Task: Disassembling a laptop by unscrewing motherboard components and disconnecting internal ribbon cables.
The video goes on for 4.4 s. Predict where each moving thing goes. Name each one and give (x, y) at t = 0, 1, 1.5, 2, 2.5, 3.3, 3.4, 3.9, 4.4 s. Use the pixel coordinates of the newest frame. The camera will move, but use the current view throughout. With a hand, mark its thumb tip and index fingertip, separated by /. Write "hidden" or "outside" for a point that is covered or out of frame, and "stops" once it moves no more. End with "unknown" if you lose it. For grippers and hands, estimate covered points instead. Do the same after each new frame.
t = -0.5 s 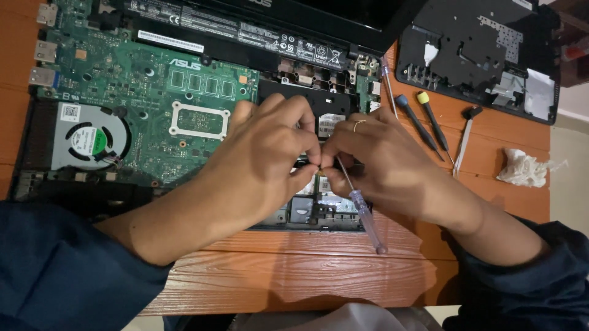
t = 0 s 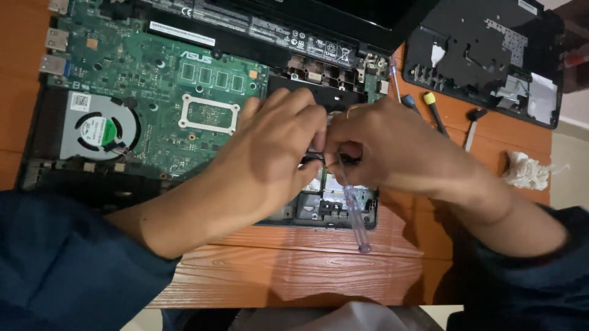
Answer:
screwdriver with clear purple handle: (353, 208) (352, 204) (347, 204) (337, 194) (345, 200) (349, 193) (349, 196) (316, 196) (308, 203)
right hand: (343, 159)/(341, 168) (338, 165)/(335, 167) (347, 160)/(356, 163) (347, 154)/(347, 172) stops

